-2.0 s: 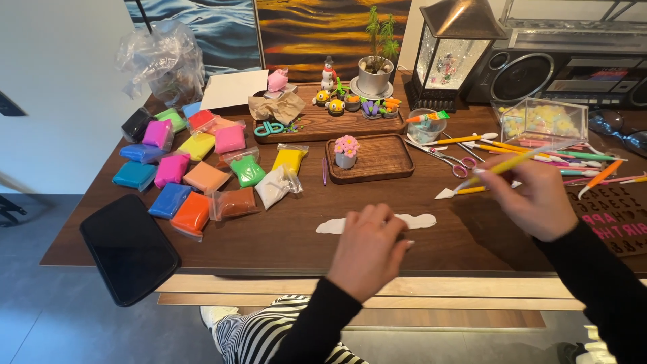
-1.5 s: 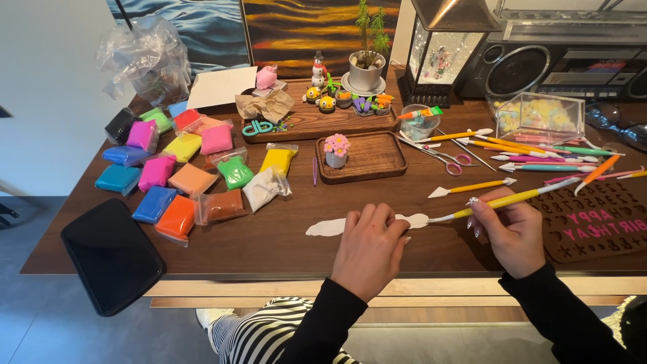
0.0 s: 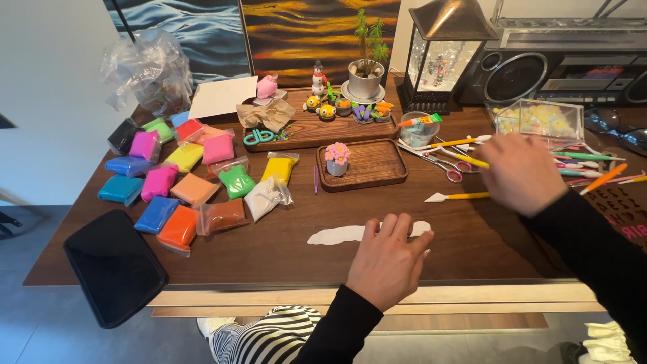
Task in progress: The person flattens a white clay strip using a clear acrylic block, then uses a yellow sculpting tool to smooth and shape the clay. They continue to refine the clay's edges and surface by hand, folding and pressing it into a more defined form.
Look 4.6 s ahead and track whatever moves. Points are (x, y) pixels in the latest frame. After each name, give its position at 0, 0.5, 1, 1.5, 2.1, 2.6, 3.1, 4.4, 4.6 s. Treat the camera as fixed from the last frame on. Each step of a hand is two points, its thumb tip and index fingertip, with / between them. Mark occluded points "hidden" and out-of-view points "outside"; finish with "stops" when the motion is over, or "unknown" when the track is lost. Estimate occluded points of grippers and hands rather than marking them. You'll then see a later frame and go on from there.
orange-yellow sculpting tool with white blade: (470, 195) (460, 198) (477, 223) (472, 221) (473, 220) (470, 221) (468, 226) stops
left hand: (422, 250)/(427, 233) (426, 256)/(424, 234) (428, 253)/(425, 230) (422, 246)/(426, 219) (414, 248)/(415, 222) (413, 248)/(415, 223) (413, 248)/(414, 222) (412, 248)/(418, 221) (406, 250)/(408, 221)
right hand: (479, 170)/(489, 158) (473, 215)/(457, 202) (476, 227)/(469, 222) (471, 225)/(465, 221) (471, 224)/(466, 221) (467, 225)/(463, 222) (467, 228)/(463, 226) (466, 235)/(464, 231) (466, 234)/(464, 230)

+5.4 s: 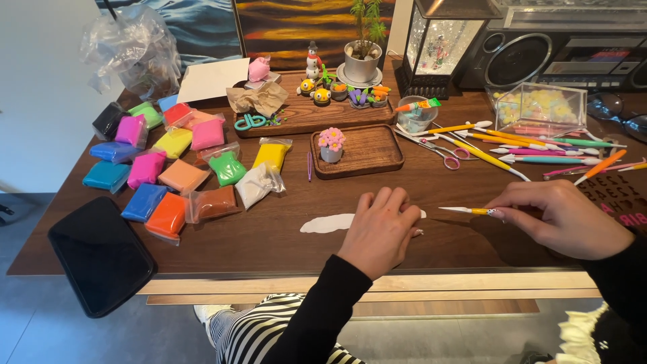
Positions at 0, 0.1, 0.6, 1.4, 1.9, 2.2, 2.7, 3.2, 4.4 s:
orange-yellow sculpting tool with white blade: (491, 212) (486, 215) (461, 223) (457, 227) (450, 231) (475, 219) (452, 227) (441, 225) (382, 216)
thin white clay strand: hidden hidden (405, 225) (403, 226) (398, 227) (387, 222) (366, 224) (322, 221) (211, 217)
left hand: (415, 228)/(407, 224) (408, 229)/(400, 226) (403, 229)/(396, 223) (402, 227)/(398, 223) (398, 231)/(397, 224) (402, 232)/(398, 233) (367, 223)/(367, 225) (296, 219)/(297, 214) (288, 239)/(312, 218)
right hand: (495, 216)/(486, 213) (489, 218)/(479, 216) (458, 225)/(457, 223) (456, 227)/(458, 228) (448, 232)/(450, 232) (475, 223)/(470, 222) (452, 228)/(450, 226) (439, 227)/(435, 225) (378, 217)/(385, 219)

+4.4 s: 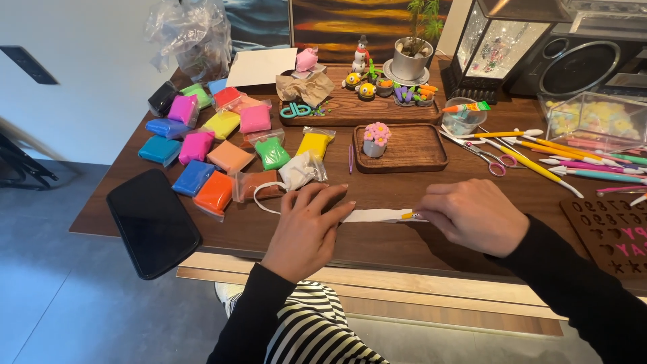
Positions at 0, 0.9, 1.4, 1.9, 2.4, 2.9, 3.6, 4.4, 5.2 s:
orange-yellow sculpting tool with white blade: (424, 215) (387, 216) (414, 216) (433, 217) (456, 216) (490, 218) (498, 216) (515, 185) (518, 190)
left hand: (327, 227)/(353, 209) (323, 227)/(349, 211) (323, 228)/(352, 219) (325, 224)/(354, 221) (325, 228)/(357, 214) (325, 228)/(356, 214) (324, 228)/(356, 211) (351, 227)/(351, 209) (440, 219)/(444, 204)
right hand: (420, 216)/(426, 218) (385, 214)/(394, 219) (410, 214)/(419, 217) (431, 214)/(440, 218) (455, 215)/(453, 214) (485, 217)/(484, 217) (493, 219)/(489, 217) (490, 197)/(483, 173) (473, 198)/(468, 211)

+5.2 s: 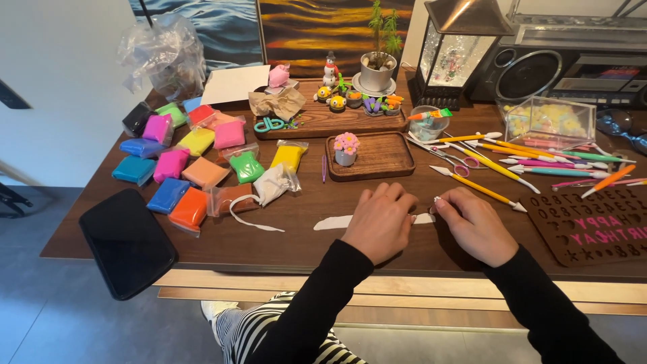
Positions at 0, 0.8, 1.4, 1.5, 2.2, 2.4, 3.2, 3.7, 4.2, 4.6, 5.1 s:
flat white clay strip: (374, 220) (374, 220) (374, 221) (375, 221) (378, 218) (381, 220) (353, 186) (370, 222) (374, 228) (371, 221) (368, 218)
left hand: (410, 220)/(412, 206) (415, 214)/(419, 216) (429, 214)/(429, 216) (430, 212)/(428, 215) (397, 219)/(405, 212) (397, 215)/(399, 214) (361, 153)/(358, 155) (342, 218)/(339, 202) (340, 235)/(342, 220) (338, 235)/(342, 220) (333, 226)/(334, 218)
right hand: (439, 199)/(436, 211) (453, 222)/(441, 200) (454, 216)/(452, 198) (439, 221)/(440, 208) (415, 202)/(415, 203) (409, 195)/(408, 197) (348, 203)/(345, 199) (399, 222)/(385, 205) (399, 225)/(393, 220) (346, 240)/(337, 219) (344, 229)/(343, 228)

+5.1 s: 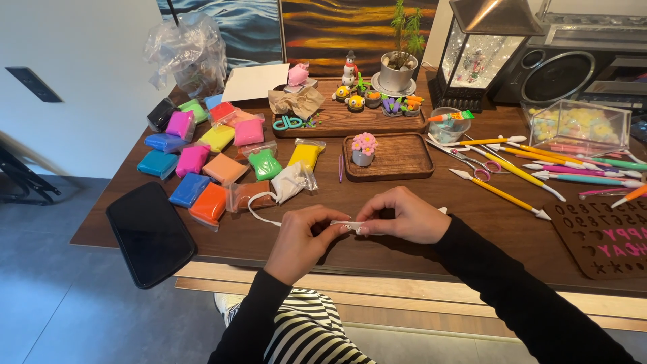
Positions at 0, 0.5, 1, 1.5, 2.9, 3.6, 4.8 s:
flat white clay strip: (382, 219) (382, 219) (380, 222) (376, 224) (371, 218) stops
left hand: (348, 227)/(349, 219) (348, 231)/(348, 216) (348, 234)/(348, 216) (341, 231)/(340, 214) (354, 224)/(355, 221) (363, 224)/(362, 224) (368, 226)/(363, 217)
right hand: (359, 230)/(358, 229) (358, 227)/(358, 226) (355, 230)/(355, 232) (361, 238)/(361, 233) (364, 228)/(367, 230) (370, 228)/(371, 230) (385, 221)/(385, 222)

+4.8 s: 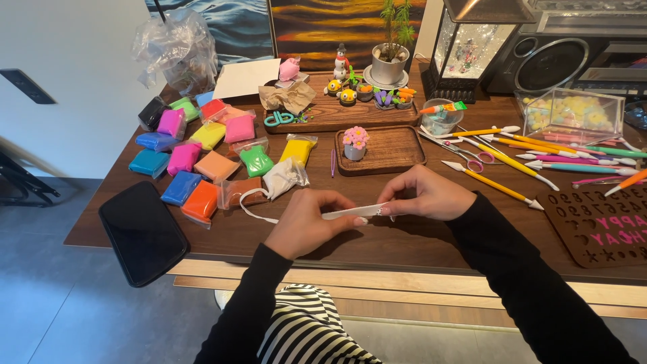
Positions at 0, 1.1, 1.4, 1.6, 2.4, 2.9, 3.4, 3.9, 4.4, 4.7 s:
flat white clay strip: (358, 211) (376, 206) (376, 205) (377, 206) (388, 200) (386, 198) (393, 193) (392, 193) (398, 191) (398, 189)
left hand: (359, 220)/(355, 211) (386, 217)/(384, 206) (380, 212)/(382, 213) (378, 212)/(379, 213) (392, 208)/(394, 209) (401, 208)/(395, 190) (406, 200)/(405, 201) (404, 199)/(402, 196) (414, 196)/(410, 193) (415, 196)/(412, 191)
right hand: (377, 214)/(377, 216) (388, 210)/(386, 210) (390, 209)/(388, 209) (393, 209)/(390, 209) (401, 204)/(399, 204) (410, 200)/(406, 200) (411, 198)/(408, 198) (417, 194)/(414, 194) (419, 195)/(415, 193) (422, 193)/(419, 191)

